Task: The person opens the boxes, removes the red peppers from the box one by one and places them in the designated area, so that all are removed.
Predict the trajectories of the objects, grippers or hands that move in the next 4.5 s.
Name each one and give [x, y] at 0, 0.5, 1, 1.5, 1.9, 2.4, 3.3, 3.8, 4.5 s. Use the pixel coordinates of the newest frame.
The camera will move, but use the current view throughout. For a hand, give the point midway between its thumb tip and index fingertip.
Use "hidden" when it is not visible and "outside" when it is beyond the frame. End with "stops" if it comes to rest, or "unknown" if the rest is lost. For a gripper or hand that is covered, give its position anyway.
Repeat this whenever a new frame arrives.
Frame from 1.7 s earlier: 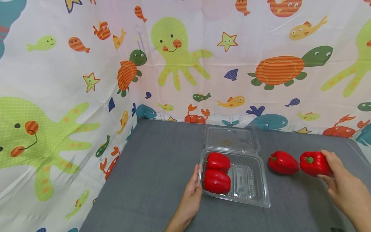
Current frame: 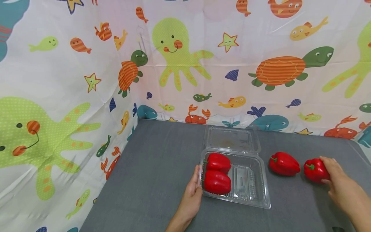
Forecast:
right hand: [323, 170] [323, 172] [323, 171] [325, 170] [324, 169] [298, 165] [239, 174] [223, 179] [218, 180]

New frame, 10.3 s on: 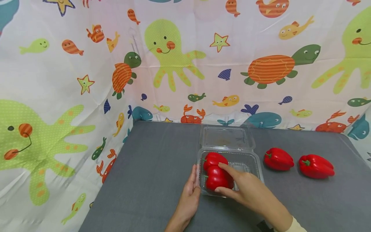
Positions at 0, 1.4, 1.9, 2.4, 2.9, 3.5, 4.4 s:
red bell pepper: [220, 178] [244, 172] [255, 171] [266, 171] [275, 172] [282, 174] [285, 178]
right hand: [218, 178] [243, 172] [254, 172] [267, 172] [276, 173] [283, 176] [287, 178]

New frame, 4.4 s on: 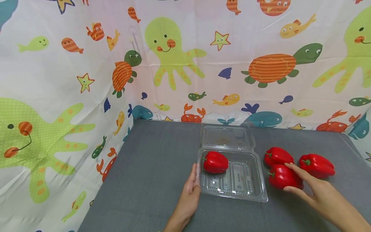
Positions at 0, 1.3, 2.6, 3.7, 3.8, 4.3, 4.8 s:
right hand: [287, 177] [285, 180] [288, 178] [251, 170] [247, 170] [231, 169] [223, 164]

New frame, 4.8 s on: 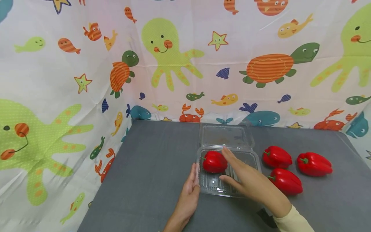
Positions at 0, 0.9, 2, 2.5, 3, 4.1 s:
right hand: [222, 164] [214, 162] stops

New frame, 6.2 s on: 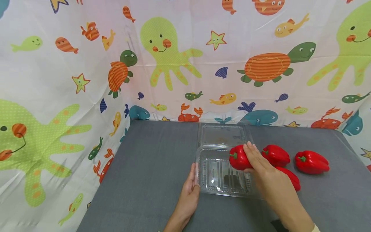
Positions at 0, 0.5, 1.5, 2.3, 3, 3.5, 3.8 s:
red bell pepper: [242, 157] [254, 157] [283, 157] [303, 161] [317, 172] [319, 178] [318, 181]
right hand: [246, 161] [257, 160] [289, 160] [310, 163] [325, 173] [324, 177] [324, 180]

